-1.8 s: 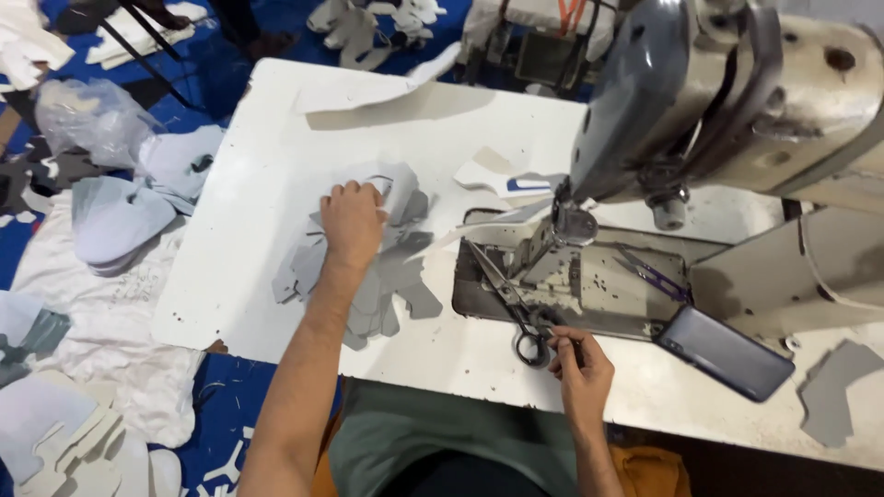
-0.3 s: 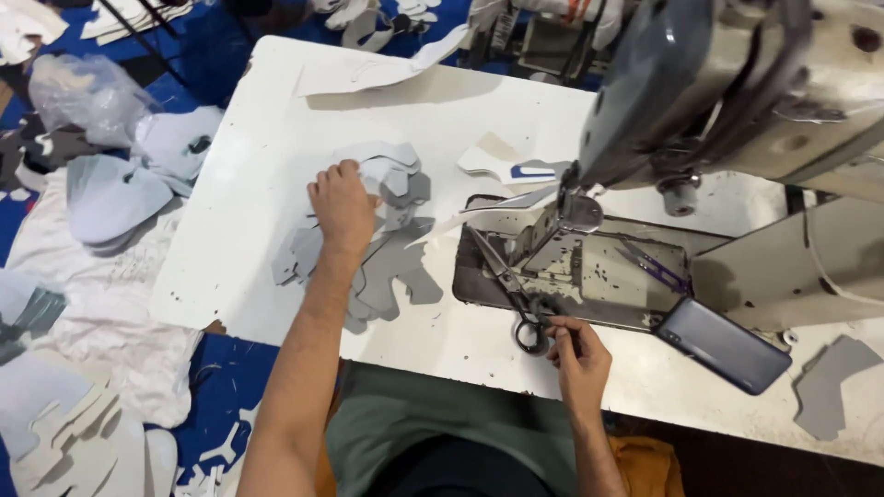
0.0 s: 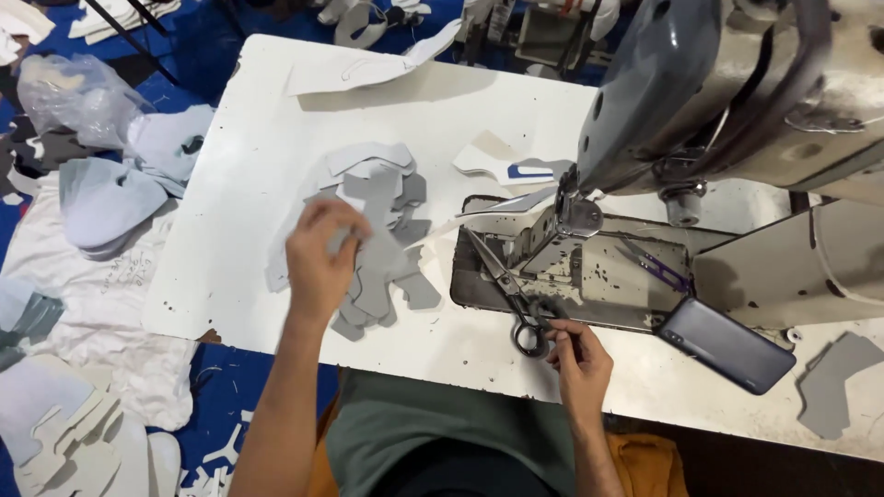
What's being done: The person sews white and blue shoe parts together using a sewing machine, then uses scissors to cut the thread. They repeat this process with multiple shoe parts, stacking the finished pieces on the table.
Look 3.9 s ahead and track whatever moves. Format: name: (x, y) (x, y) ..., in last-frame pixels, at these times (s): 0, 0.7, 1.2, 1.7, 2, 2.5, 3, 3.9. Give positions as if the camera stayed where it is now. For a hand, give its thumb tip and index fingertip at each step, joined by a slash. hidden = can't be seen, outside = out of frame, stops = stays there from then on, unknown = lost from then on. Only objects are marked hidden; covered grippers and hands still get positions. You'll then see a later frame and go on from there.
pile of grey fabric pieces: (366, 242) (369, 252) (369, 244) (372, 255) (357, 236) (375, 261) (368, 259) (344, 260)
left hand: (362, 235)/(363, 225) (370, 195)/(359, 148) (363, 157)/(373, 136) (355, 173)/(366, 171) (346, 292)/(362, 290) (388, 185)/(377, 142) (375, 195)/(375, 165) (431, 215)/(430, 189)

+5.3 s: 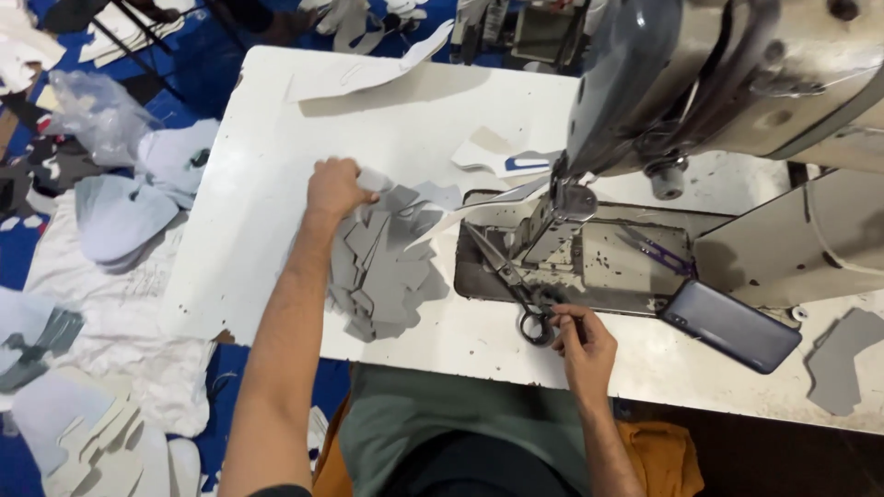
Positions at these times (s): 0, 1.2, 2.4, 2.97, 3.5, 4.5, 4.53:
pile of grey fabric pieces: (380, 260) (382, 257) (365, 260) (372, 259) (361, 249) (380, 255) (380, 255)
left hand: (373, 201)/(351, 180) (361, 213)/(350, 182) (422, 192)/(426, 179) (427, 184)/(428, 163) (370, 293)/(386, 283) (371, 199)/(376, 183) (369, 200)/(373, 186)

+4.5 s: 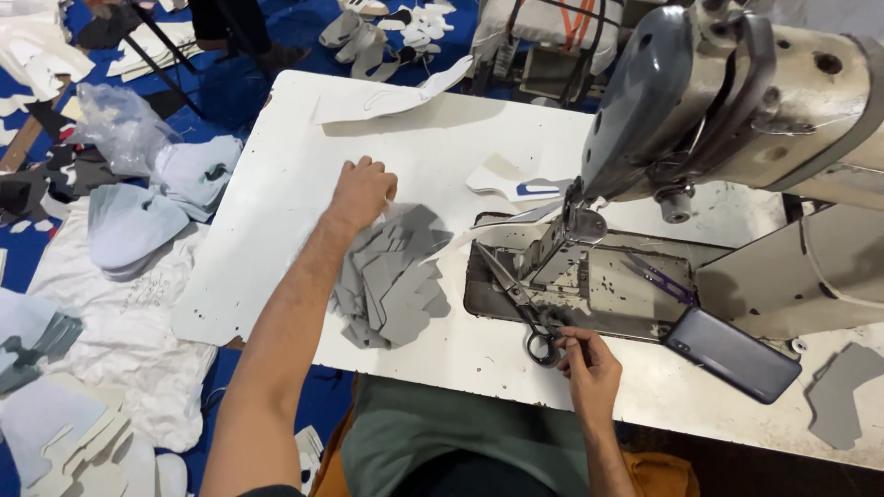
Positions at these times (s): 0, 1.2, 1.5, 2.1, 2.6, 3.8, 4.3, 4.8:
pile of grey fabric pieces: (389, 276) (380, 269) (385, 285) (380, 272) (389, 263) (389, 263) (399, 265) (395, 257)
small stack of grey fabric pieces: hidden hidden hidden (312, 265) (319, 250) (344, 218) hidden hidden
single grey fabric piece: hidden hidden hidden hidden hidden hidden (290, 247) (303, 226)
left hand: (382, 222)/(388, 209) (357, 223)/(346, 203) (347, 220)/(365, 210) (413, 298)/(398, 260) (329, 248)/(323, 200) (296, 212)/(312, 201) (391, 288)/(413, 266) (328, 236)/(317, 217)

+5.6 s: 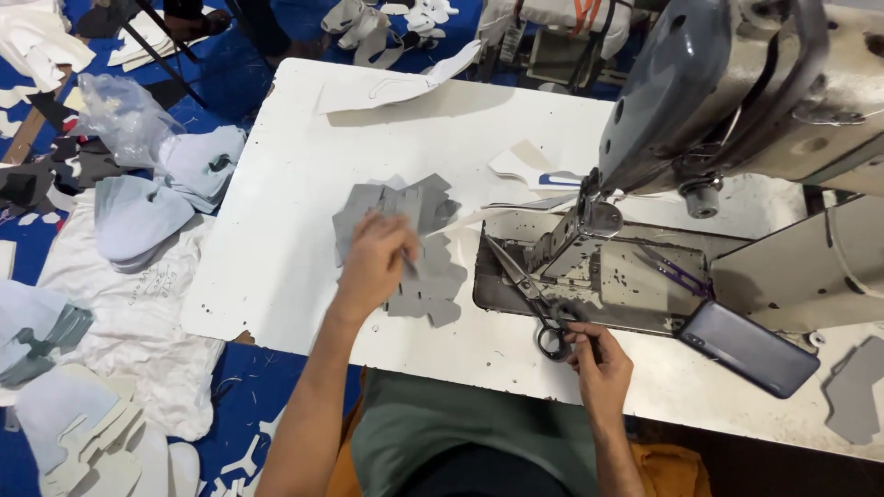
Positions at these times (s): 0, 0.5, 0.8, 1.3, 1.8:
pile of grey fabric pieces: (403, 248) (386, 261) (384, 252) (372, 235) (364, 226)
left hand: (391, 246)/(402, 253) (398, 266)/(379, 239) (407, 267)/(382, 215) (404, 262)/(382, 219) (468, 345)/(474, 346)
right hand: (581, 334)/(574, 327) (579, 334)/(572, 326) (580, 332)/(573, 324) (584, 328)/(575, 320) (609, 328)/(571, 320)

